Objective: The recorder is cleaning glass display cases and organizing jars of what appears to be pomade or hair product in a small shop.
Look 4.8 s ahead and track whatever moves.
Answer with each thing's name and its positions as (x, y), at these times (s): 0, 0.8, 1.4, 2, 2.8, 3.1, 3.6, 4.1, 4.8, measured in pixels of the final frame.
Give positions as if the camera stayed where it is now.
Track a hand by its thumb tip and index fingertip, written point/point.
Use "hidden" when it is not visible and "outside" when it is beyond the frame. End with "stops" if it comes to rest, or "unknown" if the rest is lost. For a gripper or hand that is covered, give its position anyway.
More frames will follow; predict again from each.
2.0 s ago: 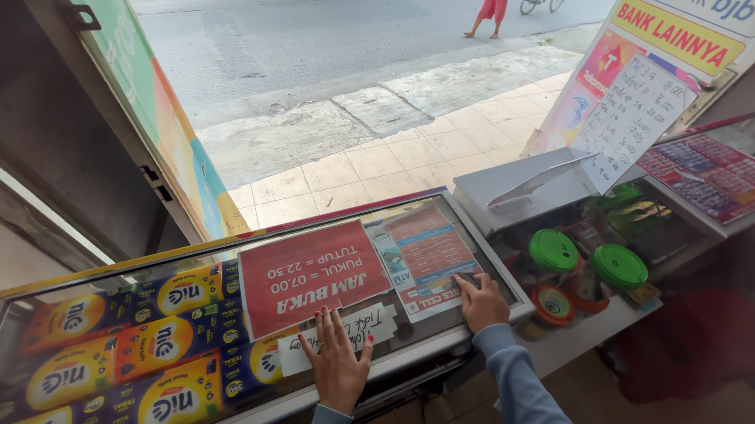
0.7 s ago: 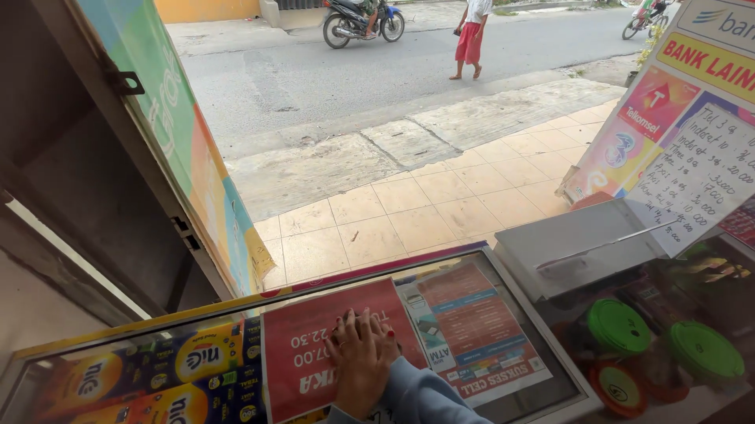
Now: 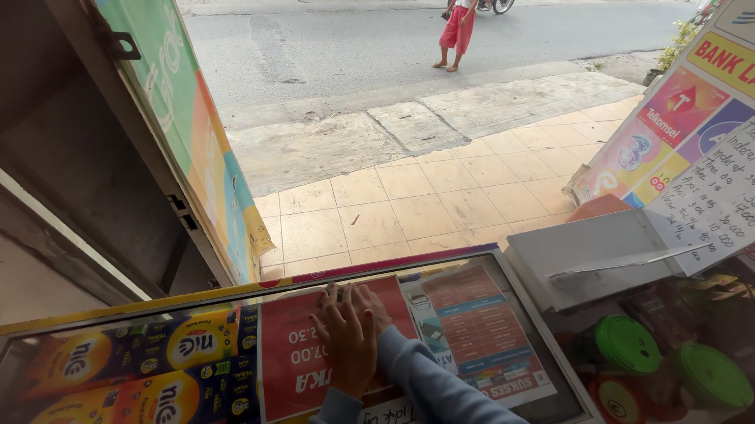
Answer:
dark grey cleaning cloth: hidden (500, 262) (551, 371) (559, 350) (504, 252) (538, 340) (486, 242) (524, 314) (487, 245)
left hand: (369, 311)/(349, 286) (471, 339)/(446, 306) (526, 362)/(514, 327) (522, 368)/(507, 330) (535, 358)/(519, 320) (524, 348)/(509, 312) (528, 340)/(508, 304) (520, 344)/(499, 311) (520, 342)/(498, 305)
right hand: (338, 316)/(335, 299) (495, 274)/(491, 260) (546, 388)/(544, 360) (557, 377)/(560, 345) (501, 264)/(501, 246) (544, 363)/(538, 339) (480, 252)/(477, 239) (529, 330)/(522, 309) (487, 259)/(482, 243)

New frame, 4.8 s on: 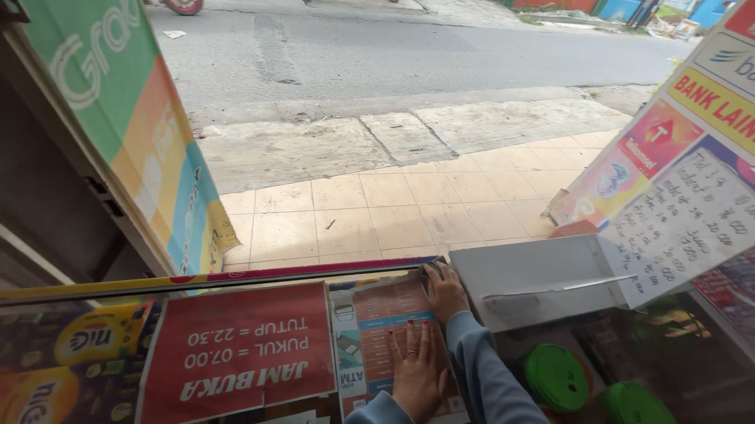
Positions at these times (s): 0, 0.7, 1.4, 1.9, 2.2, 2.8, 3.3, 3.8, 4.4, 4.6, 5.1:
dark grey cleaning cloth: (432, 266) (453, 344) (435, 259) (443, 295) (475, 410) (415, 257) outside outside outside outside (601, 418)
small jar with green lid: (637, 406) (637, 406) (637, 406) (637, 406) (637, 406) (637, 406) (637, 406) (637, 406) (637, 406) (637, 406) outside
left hand: (447, 371)/(431, 329) (443, 372)/(430, 330) (452, 367)/(432, 326) (450, 368)/(435, 327) (437, 353)/(423, 323) (401, 331)/(384, 303) (507, 414)/(505, 377) outside outside outside/(626, 401) outside/(590, 399)
right hand: (429, 280)/(427, 263) (455, 361)/(450, 339) (431, 270)/(428, 254) (443, 306)/(439, 288) outside/(467, 404) (404, 268)/(400, 252) outside outside outside outside outside/(603, 404)

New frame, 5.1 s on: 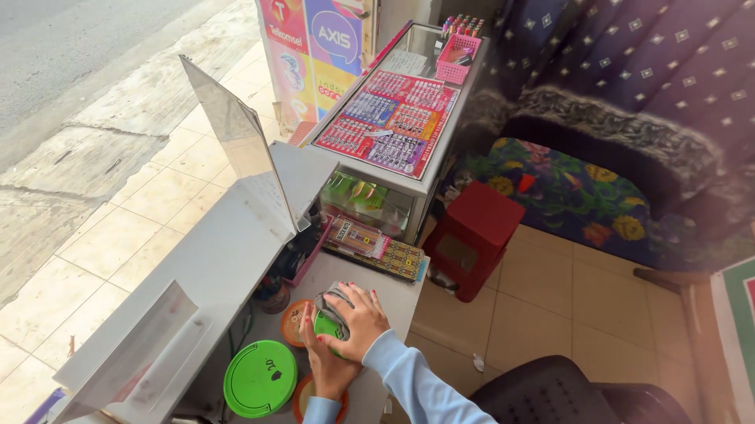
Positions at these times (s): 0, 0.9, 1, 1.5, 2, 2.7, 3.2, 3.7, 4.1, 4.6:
dark grey cleaning cloth: (333, 309) (361, 323) (394, 299) (423, 308) (372, 316) (402, 165) (377, 144) (358, 92) (340, 95) (330, 116)
small jar with green lid: (329, 327) (330, 318) (338, 313) (389, 297) (345, 311) hidden hidden hidden hidden (303, 331)
left hand: (369, 340)/(307, 311) (359, 326)/(315, 305) (367, 321)/(317, 296) (395, 321)/(368, 280) (345, 317)/(321, 290) (380, 173)/(368, 165) (353, 162)/(346, 147) (348, 178)/(336, 175) (309, 166)/(303, 167) (296, 176)/(284, 176)
right hand: (324, 335)/(328, 296) (358, 336)/(348, 314) (388, 307)/(390, 282) (421, 284)/(414, 274) (360, 305)/(362, 292) (398, 172)/(394, 160) (375, 159)/(369, 147) (360, 90)/(354, 83) (339, 101)/(334, 89) (300, 138)/(294, 139)

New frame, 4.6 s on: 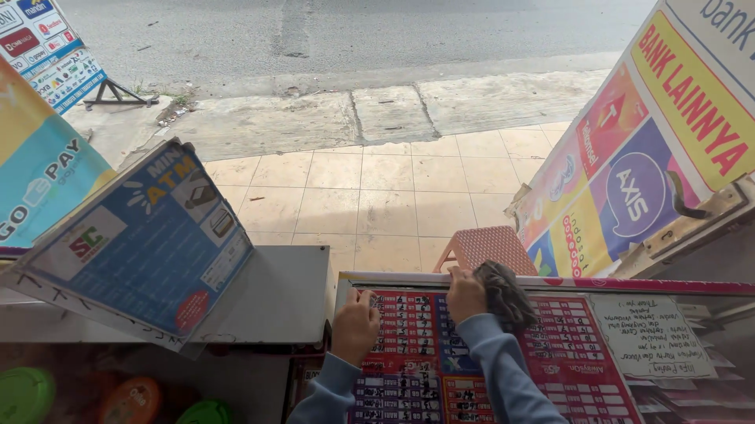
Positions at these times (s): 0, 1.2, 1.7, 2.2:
dark grey cleaning cloth: (505, 294) (495, 279) (525, 305) (525, 305)
left hand: (374, 310)/(370, 296) (364, 284)/(353, 265) (341, 325)/(332, 299) outside
right hand: (454, 276)/(452, 270) (476, 304)/(492, 265) unknown

